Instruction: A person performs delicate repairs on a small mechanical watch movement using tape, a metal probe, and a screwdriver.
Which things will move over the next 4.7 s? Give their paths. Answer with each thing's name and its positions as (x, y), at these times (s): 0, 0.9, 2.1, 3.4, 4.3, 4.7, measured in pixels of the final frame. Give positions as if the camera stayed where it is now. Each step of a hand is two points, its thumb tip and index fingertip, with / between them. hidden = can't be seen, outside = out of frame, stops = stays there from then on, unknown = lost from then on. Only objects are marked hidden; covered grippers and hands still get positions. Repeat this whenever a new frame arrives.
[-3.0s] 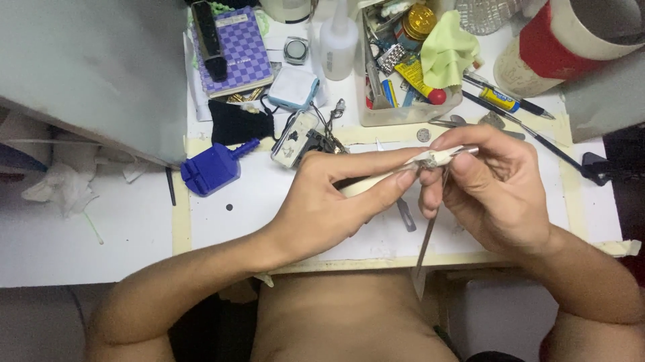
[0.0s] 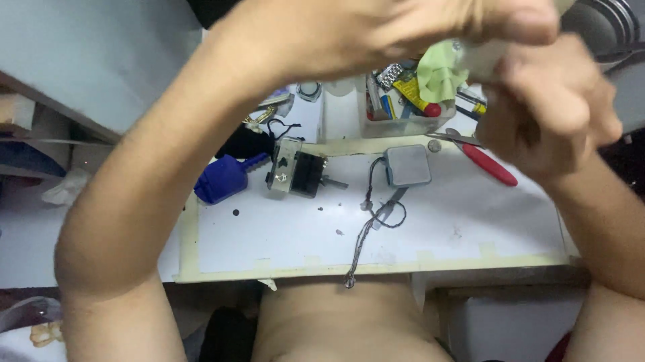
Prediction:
masking tape roll: (482, 58) (481, 106) (440, 62) (443, 63) (396, 102) (392, 87)
small metal hammer: hidden hidden (492, 176) (478, 179) (442, 136) (443, 173)
left hand: (473, 29)/(535, 28) (465, 178)/(456, 166) (462, 139)/(439, 120) (430, 138)/(438, 77) (451, 158)/(465, 82) (428, 136)/(450, 105)
right hand: (515, 72)/(511, 73) (545, 68)/(552, 47) (540, 63)/(525, 59) (525, 97)/(516, 86) (458, 134)/(455, 120) (476, 133)/(473, 111)

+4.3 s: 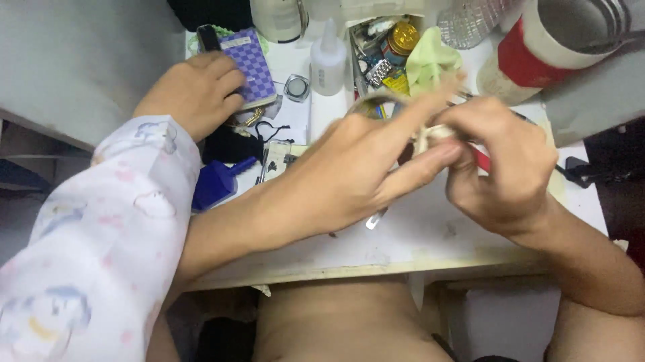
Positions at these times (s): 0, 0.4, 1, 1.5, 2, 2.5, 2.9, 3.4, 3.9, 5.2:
masking tape roll: (383, 106) (379, 89) (384, 106) (380, 111) (287, 85) (219, 65) stops
small metal hammer: (435, 136) (437, 175) (497, 170) (475, 146) (455, 125) (408, 147) (411, 147) (405, 166) (434, 187) (401, 152)
left hand: (445, 159)/(457, 79) (420, 136)/(442, 104) (438, 144)/(446, 122) (427, 137)/(433, 137) (248, 49)/(243, 42) (392, 150)/(393, 107) (401, 134)/(408, 136) (394, 162)/(399, 159) (416, 192)/(405, 184) (377, 159)/(377, 152)
right hand: (451, 133)/(448, 118) (470, 133)/(466, 109) (451, 133)/(459, 132) (452, 122)/(459, 132) (451, 130)/(445, 109) (412, 150)/(411, 131) (414, 137)/(424, 139) (410, 162)/(413, 148) (438, 191)/(423, 178) (406, 167)/(410, 168)

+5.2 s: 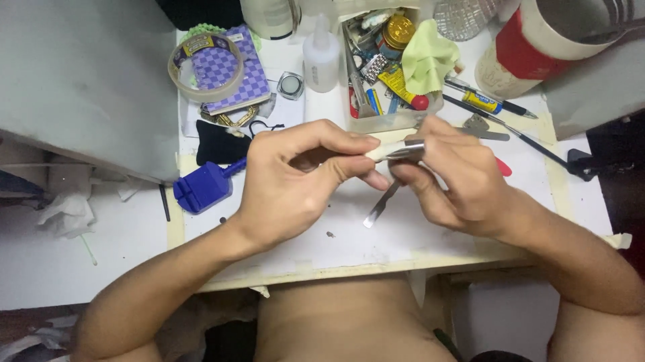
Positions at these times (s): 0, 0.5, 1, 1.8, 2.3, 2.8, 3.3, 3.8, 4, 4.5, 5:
small metal hammer: (398, 153) (382, 197) (375, 200) (413, 213) (419, 228) (412, 200) (404, 169) (391, 115) (393, 112) (378, 125) (465, 115)
left hand: (372, 161)/(372, 154) (366, 204)/(377, 187) (365, 192)/(375, 186) (390, 232)/(383, 214) (400, 240)/(391, 226) (398, 250)/(449, 220) (374, 260)/(452, 278) (338, 73)/(373, 75) (385, 147)/(380, 107) (371, 136)/(374, 126) (370, 188)/(378, 200)
right hand: (403, 168)/(407, 168) (414, 157)/(397, 173) (396, 168)/(391, 171) (410, 222)/(389, 211) (424, 231)/(394, 224) (385, 222)/(373, 221) (383, 164)/(359, 167) (413, 75)/(390, 87) (414, 70)/(393, 78) (392, 112)/(377, 106) (373, 195)/(400, 182)

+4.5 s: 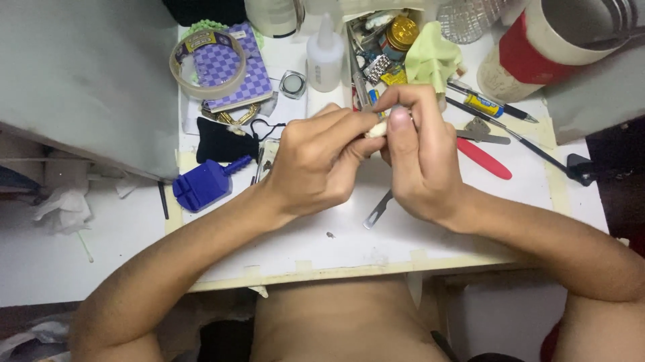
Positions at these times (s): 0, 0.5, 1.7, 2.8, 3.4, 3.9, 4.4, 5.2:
small metal hammer: (383, 127) (472, 119) (382, 147) (380, 136) (391, 124) (385, 135) (384, 140) (380, 149)
black and metal watch case holder: (268, 159) (268, 159) (268, 159) (288, 156) stops
left hand: (376, 138)/(379, 129) (375, 190)/(382, 203) (318, 146)/(331, 161) (290, 173)/(297, 140) (281, 167)/(299, 143) (276, 170)/(298, 144) stops
right hand: (397, 114)/(382, 108) (377, 197)/(404, 184) (424, 157)/(422, 165) (417, 144)/(426, 150) (416, 148)/(423, 150) (412, 152)/(418, 153) stops

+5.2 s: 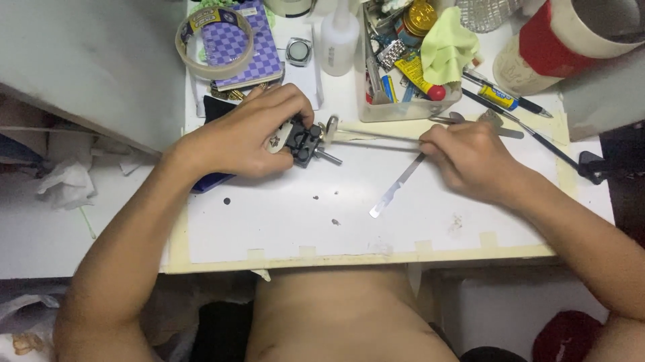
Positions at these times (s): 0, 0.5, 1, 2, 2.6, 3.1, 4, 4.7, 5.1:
small metal hammer: (388, 138) (391, 126) (396, 124) (390, 124) (397, 122) (402, 114) (387, 136) (386, 133) (397, 117)

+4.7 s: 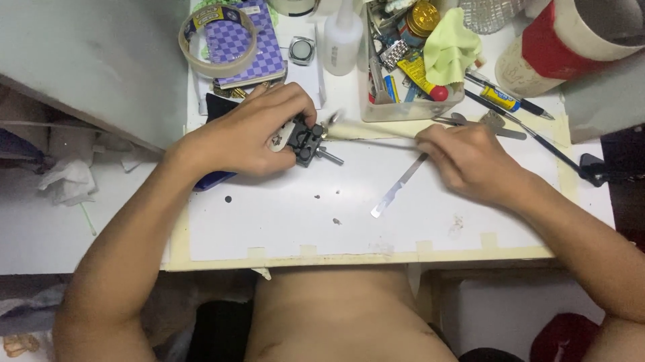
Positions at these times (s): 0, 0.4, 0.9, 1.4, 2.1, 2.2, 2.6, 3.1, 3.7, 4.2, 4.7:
small metal hammer: (388, 134) (400, 118) (397, 119) (389, 125) (381, 138) (382, 139) (384, 131) (387, 126) (382, 133) stops
left hand: (284, 154)/(306, 131) (285, 154)/(308, 130) (285, 154)/(307, 131) (285, 154)/(307, 131) (325, 124)/(332, 109) (326, 126)/(332, 121) (327, 133)/(331, 103) (313, 165)/(312, 122) stops

